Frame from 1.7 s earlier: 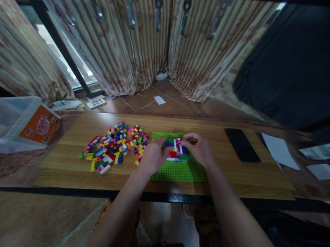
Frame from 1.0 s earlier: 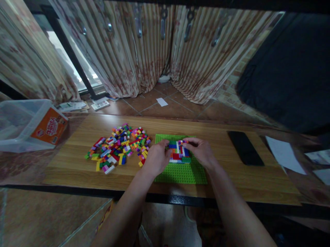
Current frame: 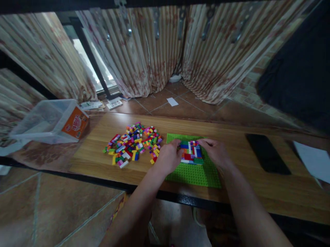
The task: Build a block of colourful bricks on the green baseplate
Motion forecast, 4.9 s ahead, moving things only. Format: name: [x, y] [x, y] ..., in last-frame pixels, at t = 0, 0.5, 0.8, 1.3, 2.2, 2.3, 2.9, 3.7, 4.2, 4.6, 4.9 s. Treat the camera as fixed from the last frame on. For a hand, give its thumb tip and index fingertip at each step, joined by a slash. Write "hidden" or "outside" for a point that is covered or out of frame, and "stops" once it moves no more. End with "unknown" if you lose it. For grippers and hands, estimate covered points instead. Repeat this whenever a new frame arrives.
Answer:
small pink brick: hidden hidden hidden hidden [194, 151] [195, 151] [208, 146] [198, 145] [199, 144] stops
left hand: [181, 150]/[181, 143] [151, 146]/[157, 146] [145, 148]/[150, 148] [157, 146]/[157, 146] [200, 153]/[195, 157] [201, 153]/[196, 157] [192, 144]/[188, 150] [188, 144]/[187, 148] [186, 146]/[186, 148] stops
right hand: [197, 140]/[195, 142] [202, 138]/[197, 140] [203, 139]/[199, 140] [201, 140]/[199, 140] [194, 155]/[191, 153] [196, 156]/[193, 154] [209, 146]/[205, 146] [199, 146]/[195, 144] [200, 144]/[198, 145] [200, 143]/[200, 145] [198, 142]/[198, 140]

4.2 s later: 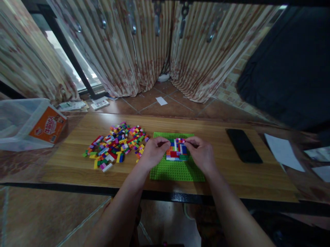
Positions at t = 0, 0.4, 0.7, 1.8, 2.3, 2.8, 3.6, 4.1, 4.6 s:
left hand: [171, 144]/[172, 146] [170, 145]/[171, 146] [170, 145]/[171, 147] [169, 144]/[171, 147] [138, 138]/[139, 139] [136, 150]/[143, 150] [134, 158]/[141, 157] [136, 157]/[139, 158] unknown

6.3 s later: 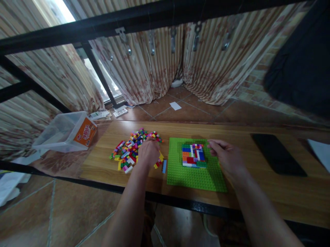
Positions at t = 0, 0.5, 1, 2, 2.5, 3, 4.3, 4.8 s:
small orange brick: hidden hidden [186, 141] [206, 146] [203, 145] [204, 146] [203, 145] hidden
left hand: [155, 149]/[160, 151] [161, 143]/[164, 142] [185, 143]/[187, 140] [181, 145]/[180, 140] [182, 146]/[182, 142] [182, 148]/[183, 144] [184, 150]/[184, 144] [183, 151]/[184, 144]
right hand: [209, 141]/[208, 142] [208, 141]/[207, 142] [207, 142]/[204, 141] [207, 149]/[204, 148] [203, 149]/[202, 147] [205, 144]/[204, 147] [203, 141]/[201, 148] [199, 143]/[200, 147]

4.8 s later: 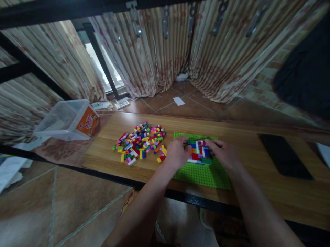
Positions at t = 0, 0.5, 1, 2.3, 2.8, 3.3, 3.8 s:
small purple brick: hidden hidden hidden [196, 148] [216, 144] [202, 146] [201, 144]
left hand: [188, 146]/[188, 140] [157, 142]/[161, 139] [151, 149]/[153, 146] [193, 149]/[197, 140] [184, 145]/[186, 141] [185, 147]/[188, 143] [187, 148]/[192, 143]
right hand: [205, 140]/[204, 144] [208, 140]/[207, 145] [209, 140]/[207, 145] [198, 150]/[192, 147] [219, 146]/[215, 145] [204, 148]/[199, 146] [202, 146]/[201, 146]

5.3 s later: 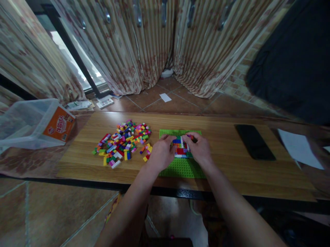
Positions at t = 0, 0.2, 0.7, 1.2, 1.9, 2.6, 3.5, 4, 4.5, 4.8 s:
small yellow brick: hidden hidden hidden hidden hidden [193, 137] [190, 140] [190, 140] [190, 146] [190, 144]
left hand: [174, 146]/[178, 140] [174, 146]/[178, 140] [170, 144]/[175, 138] [140, 127]/[140, 123] [137, 128]/[135, 124] [144, 128]/[143, 126] [153, 131]/[152, 127] stops
right hand: [183, 136]/[184, 137] [184, 136]/[183, 137] [201, 127]/[192, 132] [197, 132]/[192, 133] [147, 162]/[143, 158] [190, 139]/[189, 135] [190, 141]/[188, 139] [191, 141]/[191, 138] [188, 136]/[190, 134] [192, 140]/[191, 140]

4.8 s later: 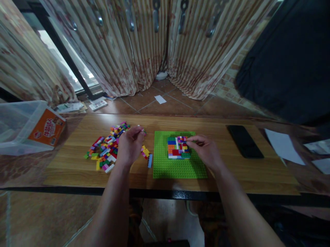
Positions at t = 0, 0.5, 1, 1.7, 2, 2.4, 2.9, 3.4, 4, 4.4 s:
left hand: [145, 133]/[146, 131] [145, 134]/[147, 131] [145, 134]/[146, 131] [145, 135]/[147, 132] [145, 135]/[147, 132] [144, 135]/[146, 132] [126, 128]/[126, 124] [111, 129]/[111, 124] [102, 130]/[102, 126] [104, 131]/[104, 128]
right hand: [187, 141]/[186, 141] [185, 146]/[183, 144] [183, 141]/[185, 141] [182, 139]/[183, 135] [182, 139]/[182, 136] [191, 132]/[187, 136] [185, 133]/[182, 136] [143, 156]/[139, 157] [126, 157]/[128, 152] [128, 156]/[129, 156]

